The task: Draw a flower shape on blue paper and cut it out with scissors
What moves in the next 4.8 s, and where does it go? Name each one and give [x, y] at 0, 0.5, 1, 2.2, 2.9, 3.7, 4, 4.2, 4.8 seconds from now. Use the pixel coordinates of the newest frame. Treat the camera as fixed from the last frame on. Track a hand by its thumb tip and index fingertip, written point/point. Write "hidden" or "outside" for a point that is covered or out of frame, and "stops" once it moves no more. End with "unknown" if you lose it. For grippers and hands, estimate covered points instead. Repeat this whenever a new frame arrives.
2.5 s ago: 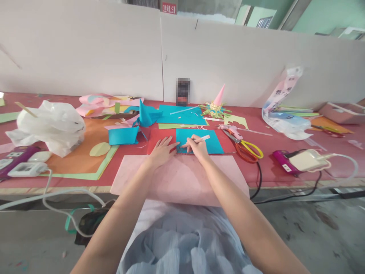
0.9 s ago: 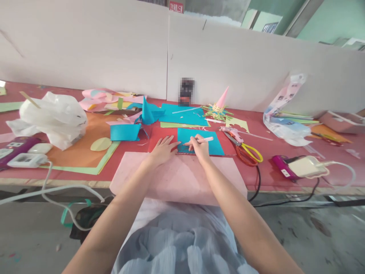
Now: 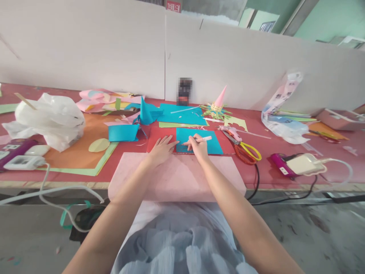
pale pink pen: [198, 140] [199, 141] [199, 140] [202, 140] [212, 138] [201, 140] stops
right hand: [190, 137]/[192, 143] [191, 138]/[193, 144] [191, 139]/[193, 144] [194, 138]/[196, 144] [207, 131]/[205, 138] [194, 132]/[193, 142] [190, 134]/[192, 143] stops

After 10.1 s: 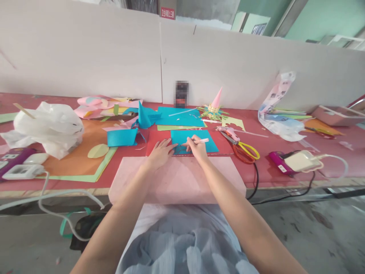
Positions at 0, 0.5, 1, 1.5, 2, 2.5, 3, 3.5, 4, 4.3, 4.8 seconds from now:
right hand: [188, 138]/[190, 144] [190, 137]/[192, 143] [189, 137]/[191, 144] [194, 138]/[195, 143] [194, 139]/[196, 144] [193, 139]/[195, 144] [196, 133]/[196, 141] [192, 138]/[194, 143] [193, 138]/[195, 143] stops

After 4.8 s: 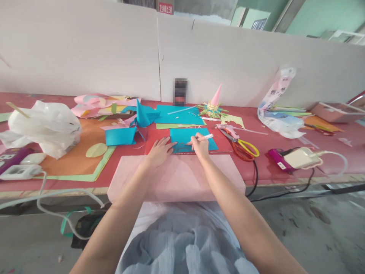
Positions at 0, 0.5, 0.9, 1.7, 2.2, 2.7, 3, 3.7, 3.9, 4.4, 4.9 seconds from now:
blue paper sheet with drawing: [192, 140] [192, 140] [192, 140] [192, 140] [192, 141] [190, 141] [190, 141] [190, 140] [189, 138] [182, 134] [180, 138]
pale pink pen: [201, 139] [201, 139] [201, 139] [202, 139] [211, 139] [212, 140] [212, 139] [212, 139] [210, 139] [207, 139] [202, 141]
right hand: [193, 138]/[195, 142] [193, 138]/[195, 142] [193, 138]/[195, 142] [194, 138]/[196, 142] [204, 132]/[204, 139] [206, 130]/[206, 136] [206, 131]/[206, 136] [207, 130]/[205, 136] [204, 128]/[200, 132] [201, 130]/[198, 131] [195, 131]/[194, 133]

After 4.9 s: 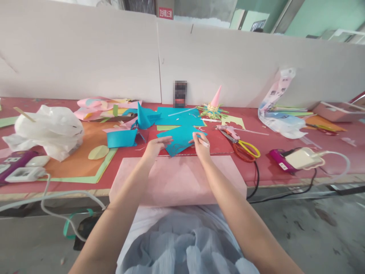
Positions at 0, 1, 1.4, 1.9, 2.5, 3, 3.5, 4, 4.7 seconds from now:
pale pink pen: [202, 142] [203, 139] [201, 140] [199, 140] stops
left hand: [164, 147]/[173, 138] [170, 141]/[173, 137] [173, 149]/[174, 142] stops
right hand: [195, 133]/[194, 135] [192, 134]/[192, 139] [192, 133]/[194, 141] [188, 136]/[193, 143] [190, 135]/[194, 142] [189, 137]/[193, 143] stops

